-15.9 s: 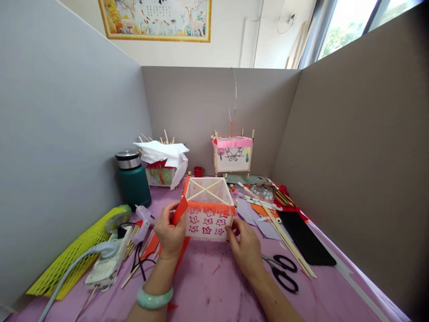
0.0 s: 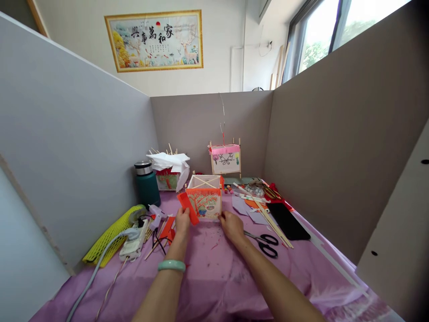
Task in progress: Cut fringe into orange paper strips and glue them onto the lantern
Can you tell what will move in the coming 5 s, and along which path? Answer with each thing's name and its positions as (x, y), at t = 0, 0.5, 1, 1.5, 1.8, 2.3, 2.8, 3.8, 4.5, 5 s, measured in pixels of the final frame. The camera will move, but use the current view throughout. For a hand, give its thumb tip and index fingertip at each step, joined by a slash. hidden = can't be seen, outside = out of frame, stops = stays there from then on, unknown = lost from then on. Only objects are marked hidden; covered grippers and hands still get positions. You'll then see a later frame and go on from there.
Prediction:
paper lantern with orange fringe: (204, 199) (214, 214) stops
orange paper strip: (188, 207) (195, 233) (221, 243) (228, 253) (225, 241) (226, 240) (215, 238) (212, 243) (211, 243) (206, 237)
left hand: (189, 207)/(189, 209) (195, 234)/(197, 236) (224, 242)/(221, 244) (234, 256)/(227, 252) (229, 249)/(225, 248) (223, 242)/(221, 241) (208, 234)/(206, 236) (204, 230)/(208, 234) (202, 230)/(207, 233) (208, 233)/(207, 241)
right hand: (221, 215)/(220, 217) (234, 234)/(232, 234) (224, 235)/(222, 239) (231, 230)/(228, 234) (233, 229)/(231, 235) (234, 229)/(234, 233) (231, 235)/(231, 238) (219, 240)/(221, 246) stops

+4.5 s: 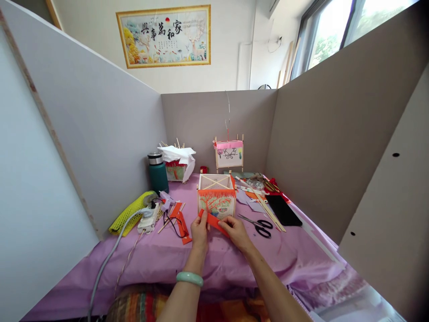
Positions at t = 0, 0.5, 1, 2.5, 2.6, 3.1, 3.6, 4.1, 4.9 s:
orange paper strip: (214, 222) (209, 217) (207, 216) hidden (209, 217) stops
black-handled scissors: (257, 224) (257, 224) (257, 224) (257, 224) (257, 224) (259, 224) (239, 237) stops
right hand: (219, 222)/(222, 227) (220, 220)/(223, 226) (221, 220)/(224, 225) (269, 225)/(259, 219) (258, 218)/(253, 214) (263, 230)/(259, 225) (241, 251)/(237, 232) (241, 246)/(237, 232) (241, 244)/(236, 231)

